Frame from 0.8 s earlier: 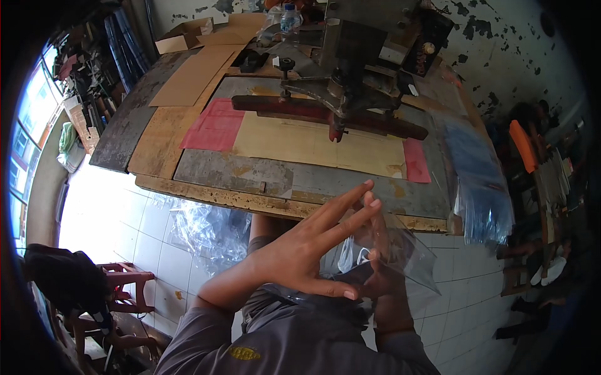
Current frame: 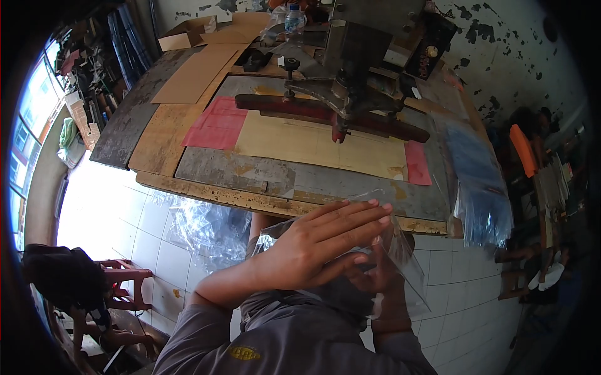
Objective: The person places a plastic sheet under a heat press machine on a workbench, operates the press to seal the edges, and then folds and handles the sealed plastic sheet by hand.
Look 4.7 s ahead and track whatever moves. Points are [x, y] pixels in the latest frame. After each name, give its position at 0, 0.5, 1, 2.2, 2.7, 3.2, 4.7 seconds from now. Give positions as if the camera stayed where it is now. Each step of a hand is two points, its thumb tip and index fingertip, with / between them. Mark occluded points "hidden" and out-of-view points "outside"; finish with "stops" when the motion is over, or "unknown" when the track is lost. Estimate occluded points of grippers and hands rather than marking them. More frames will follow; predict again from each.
clear plastic sheet: [352, 255] [348, 256] [348, 256] [347, 252] [366, 250] [353, 254] [336, 241]
left hand: [359, 260]/[385, 218] [357, 250]/[377, 210] [362, 257]/[382, 207] [370, 270]/[384, 200] [338, 261]/[345, 230] [325, 236]/[328, 226] [314, 225]/[302, 219]
right hand: [342, 269]/[360, 232] [343, 267]/[366, 225] [343, 271]/[368, 226] [365, 276]/[369, 222] [399, 277]/[415, 212] [368, 256]/[392, 214] [383, 243]/[394, 223]

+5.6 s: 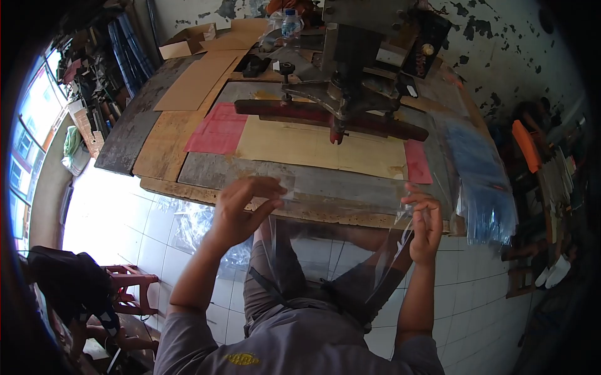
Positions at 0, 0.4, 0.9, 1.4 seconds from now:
left hand: [282, 203]/[275, 195] [283, 229]/[281, 220] [284, 217]/[279, 205] [286, 215]/[280, 205]
right hand: [416, 211]/[413, 211] [410, 222]/[405, 221] [408, 216]/[404, 213] [406, 213]/[402, 212]

